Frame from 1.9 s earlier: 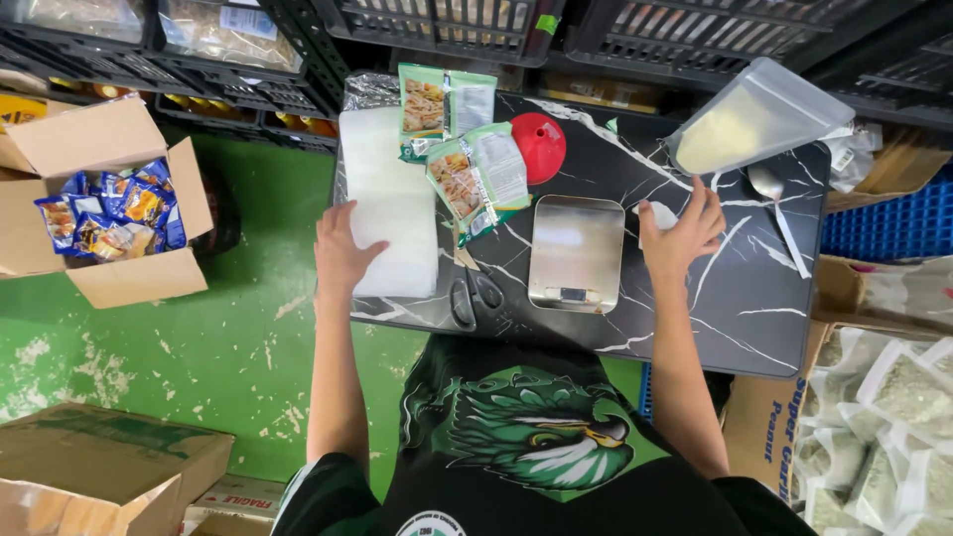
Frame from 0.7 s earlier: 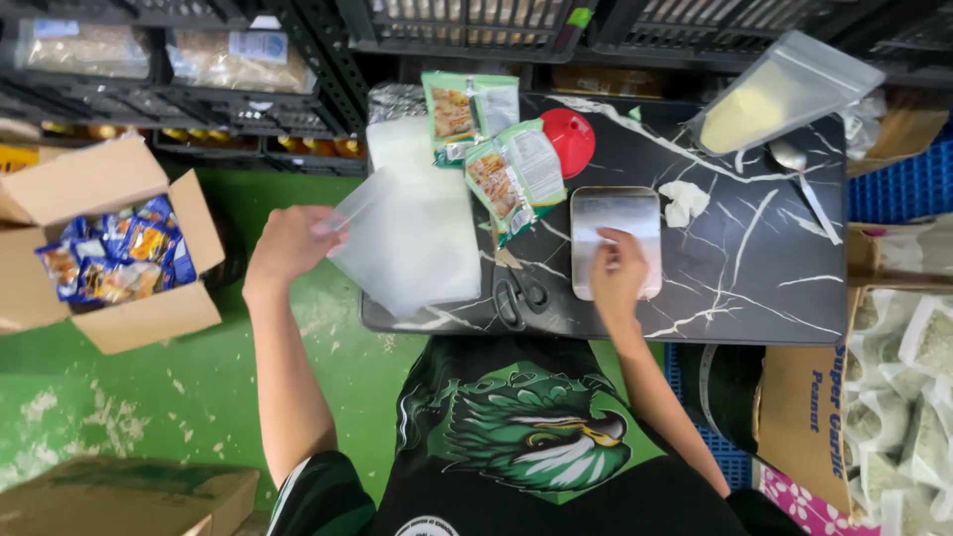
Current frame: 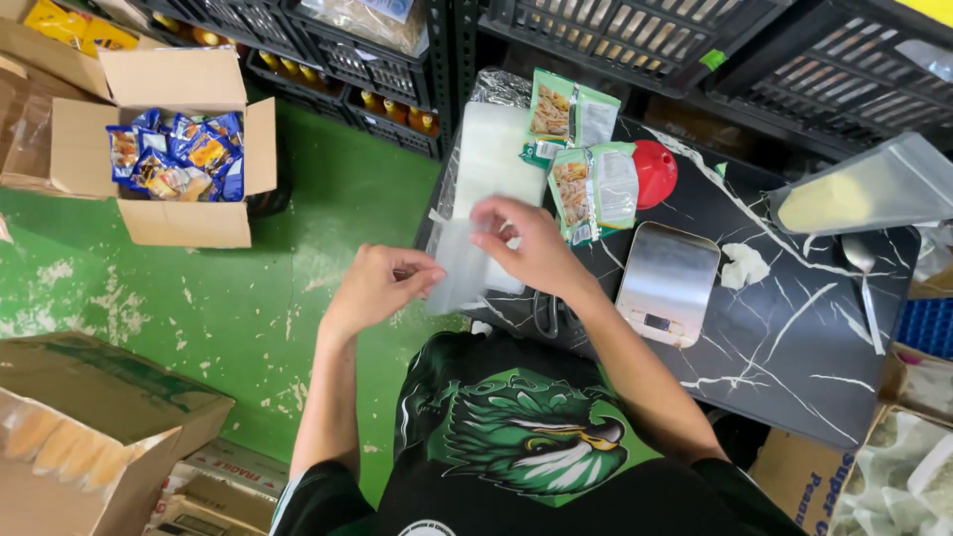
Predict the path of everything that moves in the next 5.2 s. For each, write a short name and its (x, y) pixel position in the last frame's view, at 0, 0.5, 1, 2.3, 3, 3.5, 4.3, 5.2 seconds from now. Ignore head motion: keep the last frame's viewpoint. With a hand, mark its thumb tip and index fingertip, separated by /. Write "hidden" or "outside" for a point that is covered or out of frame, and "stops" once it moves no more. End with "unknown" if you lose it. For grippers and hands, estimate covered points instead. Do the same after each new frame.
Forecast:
translucent plastic zip pouch: (463, 262) (453, 260) (449, 261) (433, 234) (466, 212) (479, 218) (482, 202) (479, 211)
left hand: (439, 278)/(443, 274) (506, 284)/(501, 275) (496, 279)/(494, 282) (488, 248)/(479, 263) (522, 291)/(510, 274) (426, 199)/(416, 180) (424, 194)/(423, 184) (415, 203)/(406, 186)
right hand: (476, 237)/(468, 214) (495, 302)/(476, 230) (504, 293)/(477, 236) (508, 244)/(497, 253) (503, 236)/(498, 198) (501, 245)/(492, 211) (499, 246)/(512, 206) (495, 256)/(509, 213)

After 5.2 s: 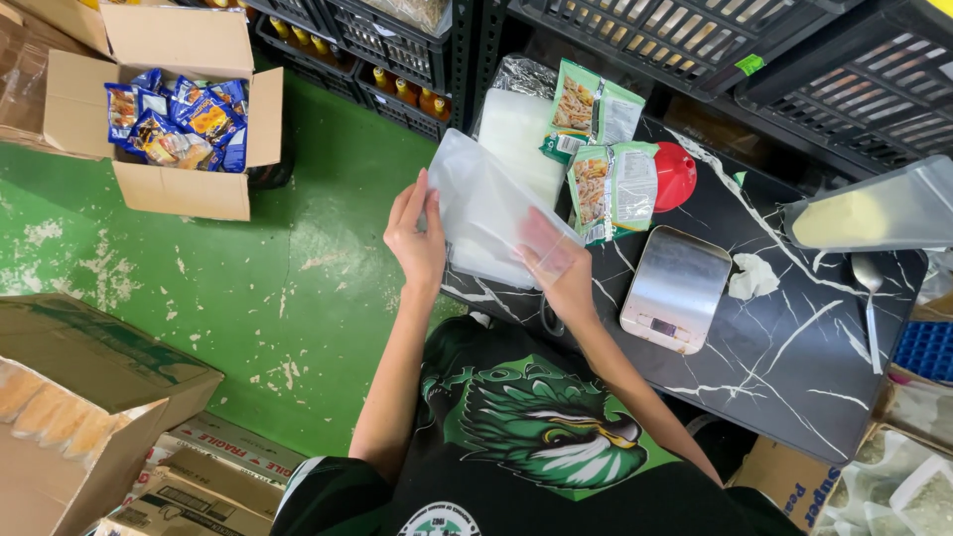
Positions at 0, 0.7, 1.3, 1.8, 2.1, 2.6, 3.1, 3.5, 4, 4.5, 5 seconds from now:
translucent plastic zip pouch: (500, 205) (494, 215) (498, 218) (506, 227) (511, 240) (524, 198) (597, 207) (608, 273) (677, 322) (690, 249) (746, 278)
opened green seasoning packet: (612, 189) (612, 189) (612, 189) (612, 189) (612, 189) (612, 189) (638, 228) (674, 204) (749, 224) (845, 247) (845, 257)
left hand: (433, 192)/(425, 174) (423, 201)/(422, 186) (433, 200)/(428, 203) (429, 239)/(426, 232) (500, 276)/(510, 198) (586, 188)/(584, 162) (670, 192)/(632, 162) (673, 283)/(675, 236) (756, 285)/(764, 274) (680, 302)/(696, 180) (760, 320)/(760, 191)
right hand: (513, 252)/(530, 209) (510, 260)/(524, 216) (502, 264)/(522, 223) (540, 262)/(545, 227) (533, 262)/(531, 238) (645, 242)/(639, 232) (634, 259)/(624, 251) (638, 245)/(625, 234) (733, 262)/(679, 232) (952, 325)/(867, 286) outside/(917, 324)

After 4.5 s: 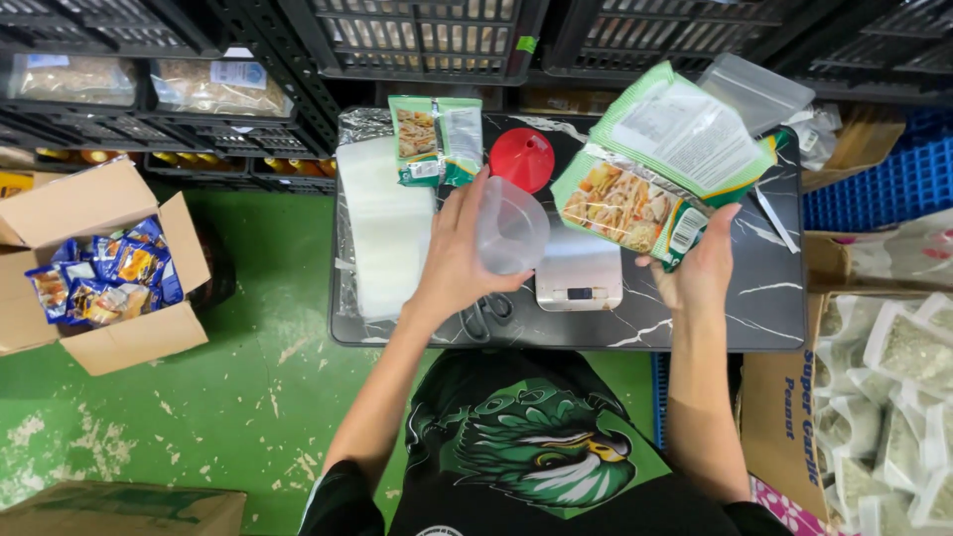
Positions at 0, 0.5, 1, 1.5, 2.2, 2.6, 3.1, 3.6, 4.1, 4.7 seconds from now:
translucent plastic zip pouch: (511, 231) (576, 234) (612, 241) (600, 241) (604, 237) (605, 237) (603, 244) (593, 247) (582, 241) (573, 234)
opened green seasoning packet: (663, 167) (645, 182) (649, 205) (650, 214) (652, 213) (650, 219) (643, 215) (635, 208) (583, 180) (557, 161)
left hand: (528, 279)/(483, 171) (609, 264)/(547, 157) (644, 274)/(579, 175) (592, 195)/(596, 188) (595, 191)/(597, 183) (577, 172)/(588, 168) (606, 206)/(604, 199) (584, 212)/(581, 204) (536, 196)/(536, 190) (520, 188)/(520, 187)
right hand: (751, 206)/(682, 198) (729, 212)/(708, 222) (710, 231)/(716, 228) (709, 236)/(719, 225) (694, 203)/(715, 168) (720, 207)/(732, 201) (723, 205)/(738, 210) (735, 242)/(731, 227) (667, 219)/(673, 194) (640, 175)/(642, 166)

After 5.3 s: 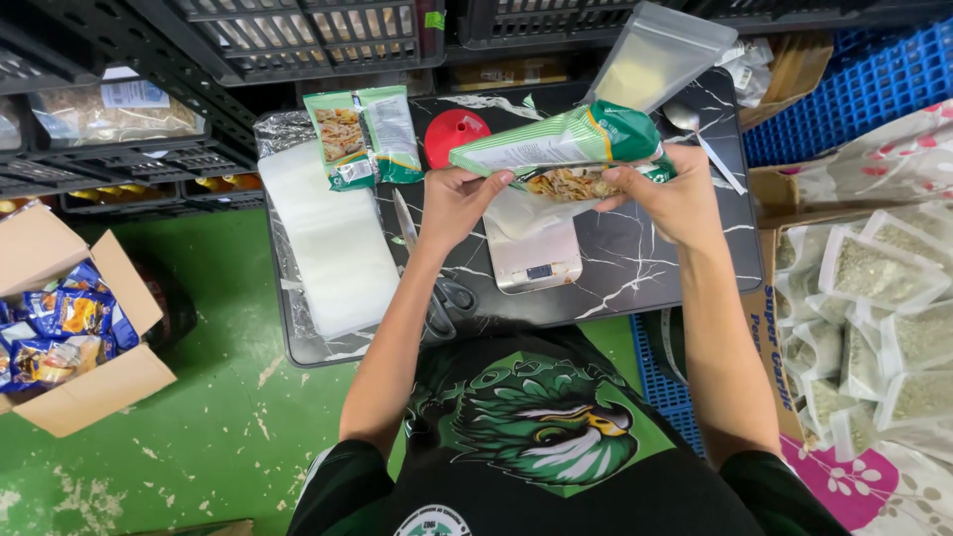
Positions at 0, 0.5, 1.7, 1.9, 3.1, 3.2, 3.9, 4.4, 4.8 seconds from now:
translucent plastic zip pouch: (527, 216) (533, 216) (526, 215) (514, 211) (522, 213) (521, 210) (494, 205) stops
opened green seasoning packet: (563, 152) (559, 157) (525, 155) (498, 143) (531, 150) (529, 150) (472, 136) (480, 136) (487, 138)
left hand: (503, 180)/(500, 170) (506, 187)/(503, 177) (474, 182)/(470, 173) (451, 182)/(450, 179) (477, 176)/(476, 182) (473, 175)/(471, 180) (432, 167)/(431, 167) (435, 171)/(434, 172) (439, 173)/(438, 175)
right hand: (603, 172)/(609, 158) (598, 178)/(603, 165) (608, 169)/(609, 163) (573, 147)/(575, 138) (612, 163)/(624, 156) (603, 171)/(620, 139) (570, 139)/(573, 133) (601, 117)/(584, 123) (622, 112)/(601, 114)

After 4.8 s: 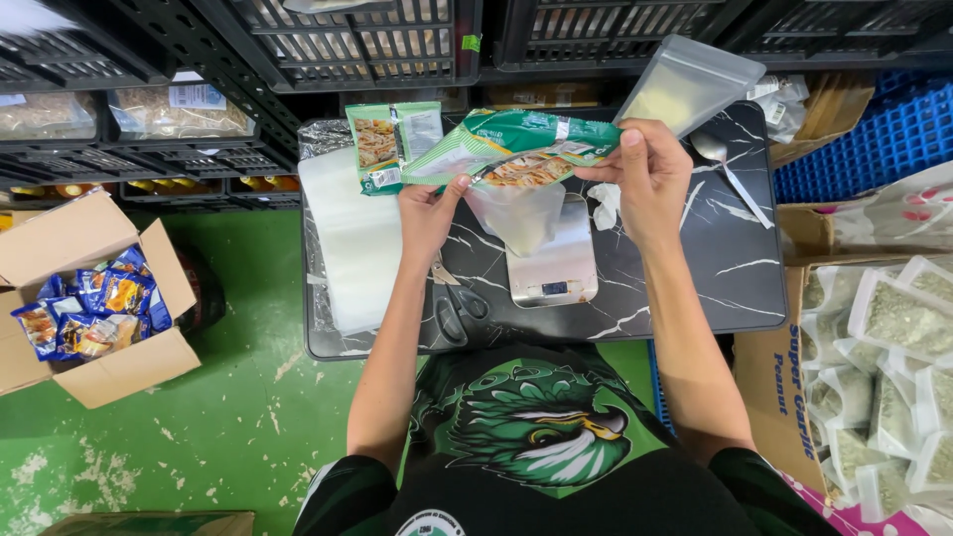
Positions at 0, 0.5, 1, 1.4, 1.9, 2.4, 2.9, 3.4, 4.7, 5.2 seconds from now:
translucent plastic zip pouch: (520, 216) (523, 219) (524, 222) (524, 218) (528, 218) (534, 219) (536, 227) (564, 231) stops
opened green seasoning packet: (509, 150) (516, 152) (521, 159) (519, 143) (527, 138) (532, 137) (547, 152) (599, 159) stops
left hand: (463, 182)/(461, 184) (465, 186)/(463, 187) (468, 189)/(466, 190) (473, 184)/(471, 187) (476, 186)/(472, 184) (483, 191)/(479, 189) (495, 194)/(489, 196) (545, 203)/(537, 188) (582, 197)/(552, 163) (575, 194)/(549, 163)
right hand: (640, 131)/(619, 133) (599, 163)/(626, 117) (558, 185)/(574, 152) (556, 151)/(557, 160) (559, 155)/(563, 165) (576, 160)/(599, 200) (579, 180)/(590, 169) (672, 179)/(673, 171) (603, 178)/(628, 147) (597, 179)/(624, 141)

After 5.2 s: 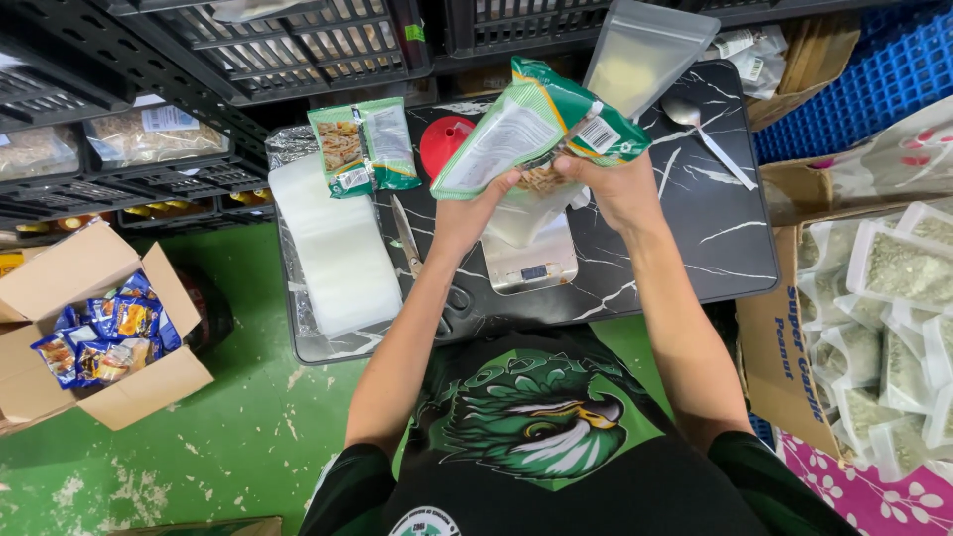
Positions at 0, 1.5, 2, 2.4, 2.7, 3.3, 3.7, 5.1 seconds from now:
opened green seasoning packet: (536, 132) (543, 132) (517, 137) (524, 135) (557, 135) (523, 142) (514, 146) (533, 95)
left hand: (525, 175)/(499, 146) (526, 174)/(499, 143) (530, 174)/(503, 144) (522, 182)/(498, 148) (554, 173)/(514, 171) (525, 177)/(508, 153) (524, 188)/(486, 164) (435, 225)/(436, 215)
right hand: (539, 157)/(561, 114) (571, 151)/(574, 124) (542, 156)/(549, 157) (552, 162)/(557, 156) (578, 144)/(584, 157) (548, 152)/(552, 158) (542, 167)/(557, 163) (576, 112)/(577, 128)

